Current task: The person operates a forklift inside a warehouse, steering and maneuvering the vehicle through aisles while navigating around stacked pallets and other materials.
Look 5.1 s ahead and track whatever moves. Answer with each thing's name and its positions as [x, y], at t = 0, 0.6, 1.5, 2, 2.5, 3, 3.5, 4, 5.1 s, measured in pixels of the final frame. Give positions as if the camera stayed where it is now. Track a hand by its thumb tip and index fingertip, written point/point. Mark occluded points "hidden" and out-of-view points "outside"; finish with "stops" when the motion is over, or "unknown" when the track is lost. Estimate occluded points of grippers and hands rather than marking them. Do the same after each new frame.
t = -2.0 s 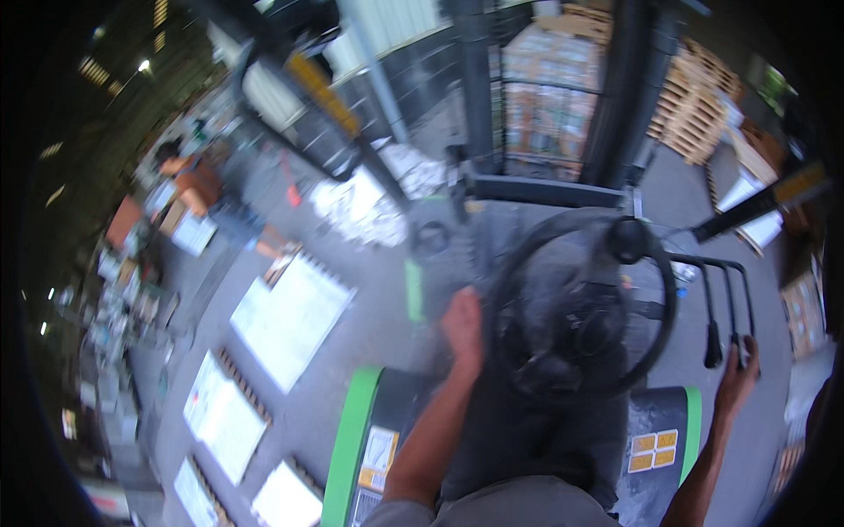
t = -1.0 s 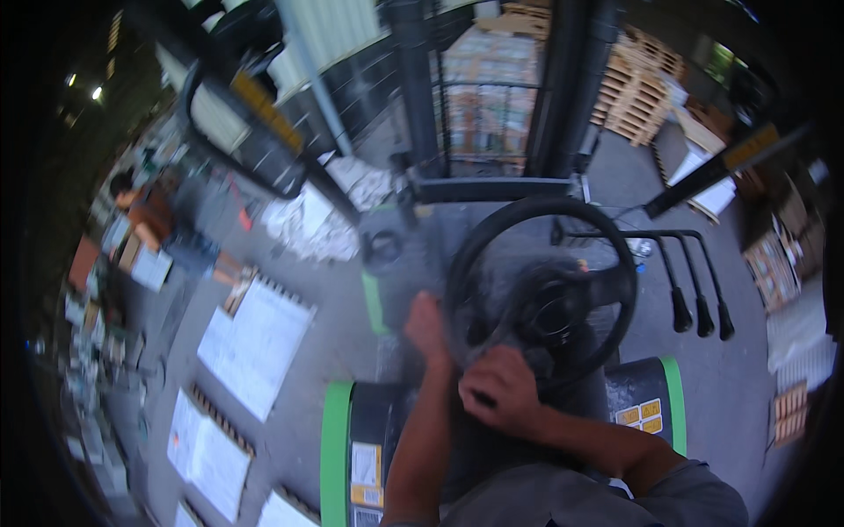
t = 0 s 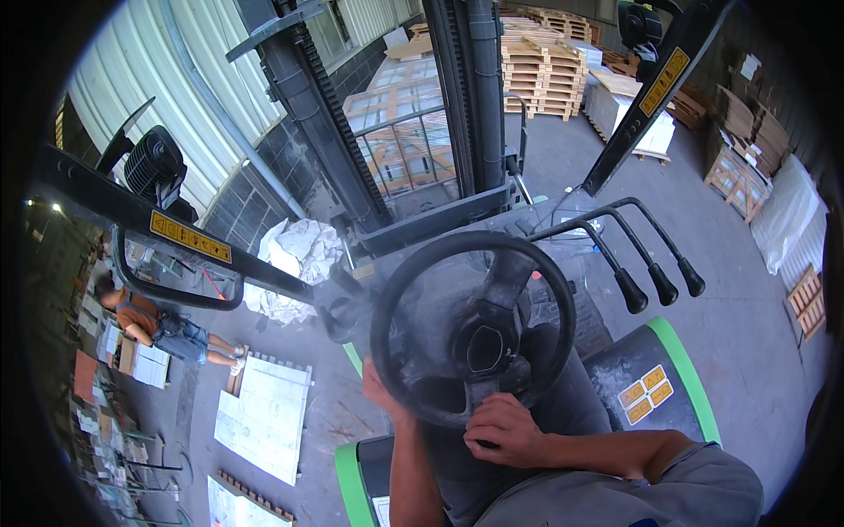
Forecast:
black steering wheel: [473, 331] [476, 336] [476, 339] [477, 328] [494, 304] [497, 355] [473, 350] [487, 338] [487, 338]
black hydraulic control lever: [632, 292] [632, 292] [632, 292] [632, 292] [632, 292] [632, 292] [632, 292] [636, 286] [631, 270]
left hand: [371, 360]/[389, 363] [380, 365]/[393, 371] [380, 370]/[387, 370] [373, 375]/[386, 369] [376, 352]/[393, 356] [393, 400]/[396, 399] [376, 378]/[368, 378] [378, 381]/[375, 389] [383, 384]/[378, 387]
right hand: [469, 442]/[470, 437] [473, 446]/[474, 442] [503, 440]/[506, 432] [540, 261]/[546, 250] [542, 210]/[543, 201] [585, 270]/[595, 248] [608, 320]/[618, 298] [665, 266]/[666, 250] [672, 239]/[677, 223]

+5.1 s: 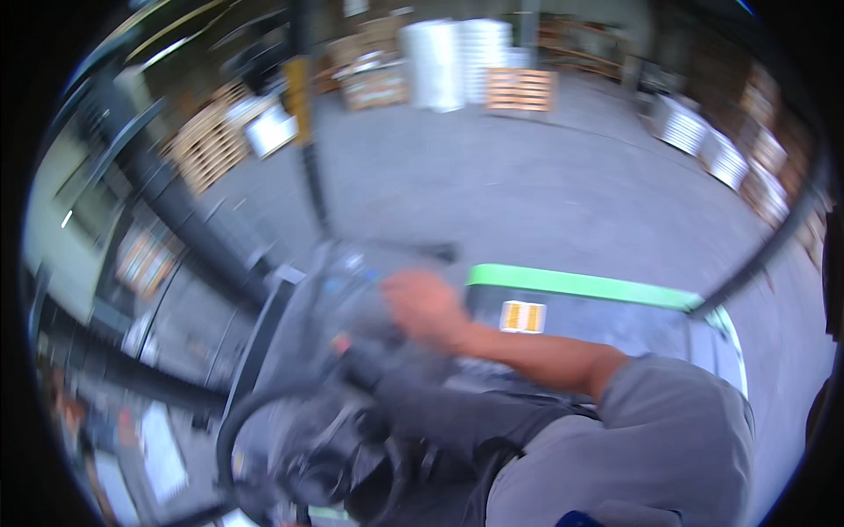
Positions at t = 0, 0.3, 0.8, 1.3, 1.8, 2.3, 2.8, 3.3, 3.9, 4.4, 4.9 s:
black steering wheel: [313, 464] [313, 464] [313, 464] [313, 458] [315, 457] [358, 482] [435, 487] [531, 478] [593, 468] [630, 445] [655, 424]
black hydraulic control lever: [363, 369] [386, 342] [378, 349] [478, 318] stops
left hand: [285, 513]/[288, 513] [276, 465]/[281, 467] [268, 469]/[277, 472] [286, 516]/[305, 520] [293, 516]/[312, 521] outside outside outside outside [616, 504]/[615, 502] [634, 484]/[631, 483]
right hand: [395, 305]/[390, 291] [371, 345]/[366, 329] [385, 347]/[376, 332] [368, 403]/[352, 379] [326, 415]/[317, 405] [294, 524]/[292, 519] outside [616, 496]/[618, 496] [656, 479]/[658, 477] [678, 456]/[679, 454] [691, 438]/[693, 435]

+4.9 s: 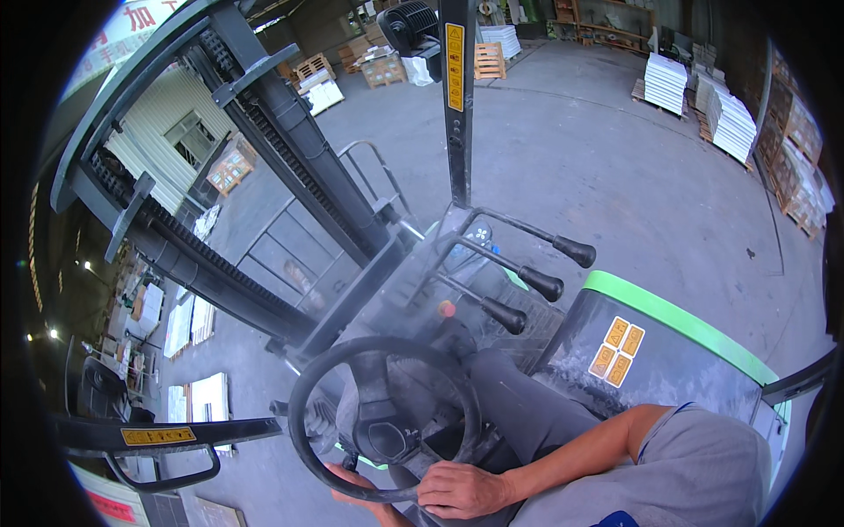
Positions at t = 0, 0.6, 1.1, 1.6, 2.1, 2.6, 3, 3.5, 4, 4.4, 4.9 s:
black steering wheel: [384, 422] [466, 427] [466, 427] [483, 391] [489, 397] [484, 355] [484, 377] [469, 393] [427, 419] [425, 425] [443, 437]
black hydraulic control lever: [506, 316] [614, 317] [618, 335] [621, 309] stops
left hand: [327, 463]/[347, 476] [394, 485]/[403, 486] [396, 487]/[404, 486] [403, 459]/[419, 463] [403, 452]/[418, 456] [403, 452]/[418, 454] [404, 457]/[416, 457] [401, 464]/[408, 460] [376, 482]/[392, 489] [384, 486]/[391, 487] [396, 495]/[396, 493]
right hand: [432, 509]/[424, 500] [597, 326]/[595, 312] [610, 333]/[606, 317] [580, 412]/[560, 407] [464, 513]/[449, 517] [462, 276]/[452, 266] [567, 341]/[561, 339] [555, 378]/[554, 376] [524, 438]/[529, 428] [477, 524]/[479, 516] [362, 458]/[373, 449]

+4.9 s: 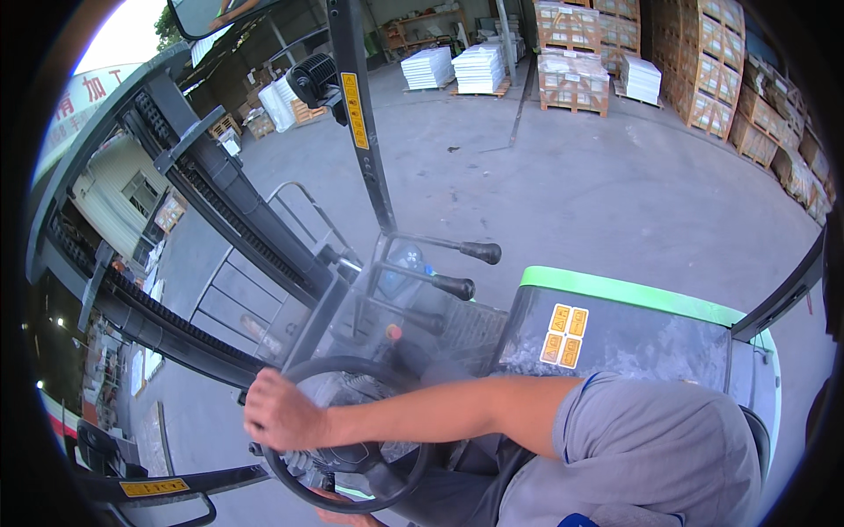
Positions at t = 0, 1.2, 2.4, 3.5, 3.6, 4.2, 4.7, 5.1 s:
black steering wheel: [346, 437] [365, 514] outside [351, 526] [351, 526] outside [392, 526] [407, 509]
left hand: [310, 487]/[315, 488] outside outside [447, 518]/[454, 515] [448, 518]/[455, 514] [472, 509]/[479, 508] [484, 503]/[489, 501] [497, 485]/[501, 482]
right hand: [251, 426]/[260, 421] outside outside outside outside outside outside [423, 484]/[427, 481]

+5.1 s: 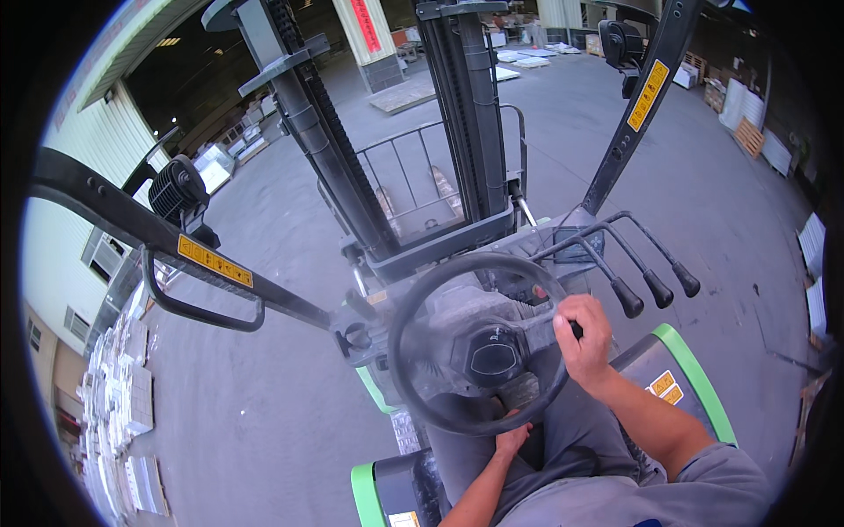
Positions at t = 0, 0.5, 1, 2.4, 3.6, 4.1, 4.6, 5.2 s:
black steering wheel: [483, 347] [511, 313] [533, 299] [530, 316] [474, 356] [443, 375] [416, 356] [386, 341]
left hand: [524, 417]/[528, 419] [556, 405]/[552, 399] [557, 374]/[554, 370] [546, 397]/[539, 391] [509, 408]/[501, 407] [495, 417]/[491, 412] [480, 400]/[479, 391] [452, 405]/[456, 398]
right hand: [557, 321]/[564, 320] [468, 414]/[469, 405] [590, 234]/[582, 230] [567, 387]/[572, 378] [396, 420]/[401, 419] [414, 447]/[417, 446] [473, 362]/[475, 362] [431, 346]/[435, 344]

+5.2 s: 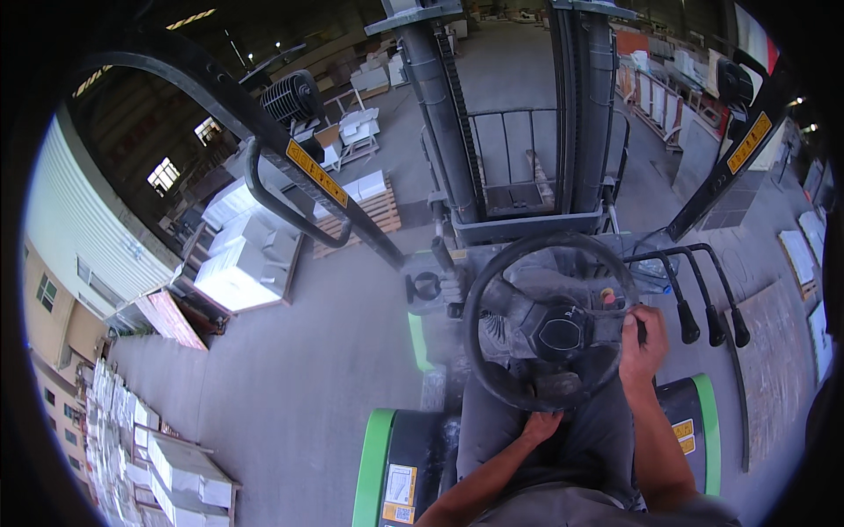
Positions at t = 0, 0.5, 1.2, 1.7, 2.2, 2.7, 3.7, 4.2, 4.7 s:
black steering wheel: [554, 324] [504, 303] [482, 264] [487, 190] [497, 137] [497, 106] [492, 74] [495, 61] [506, 54]
left hand: [555, 423]/[556, 415] [523, 408]/[521, 402] [512, 375]/[513, 370] [510, 298]/[509, 295] [515, 208]/[514, 214] [514, 161]/[514, 167] [505, 108]/[504, 113] [508, 94]/[508, 97] [517, 86]/[516, 89]
right hand: [629, 319]/[632, 316] [576, 298]/[580, 293] [537, 239]/[540, 236] [527, 170]/[530, 169] [526, 121]/[527, 122] [517, 102]/[517, 102] [496, 62]/[497, 62] [494, 54]/[494, 53] [505, 48]/[506, 47]

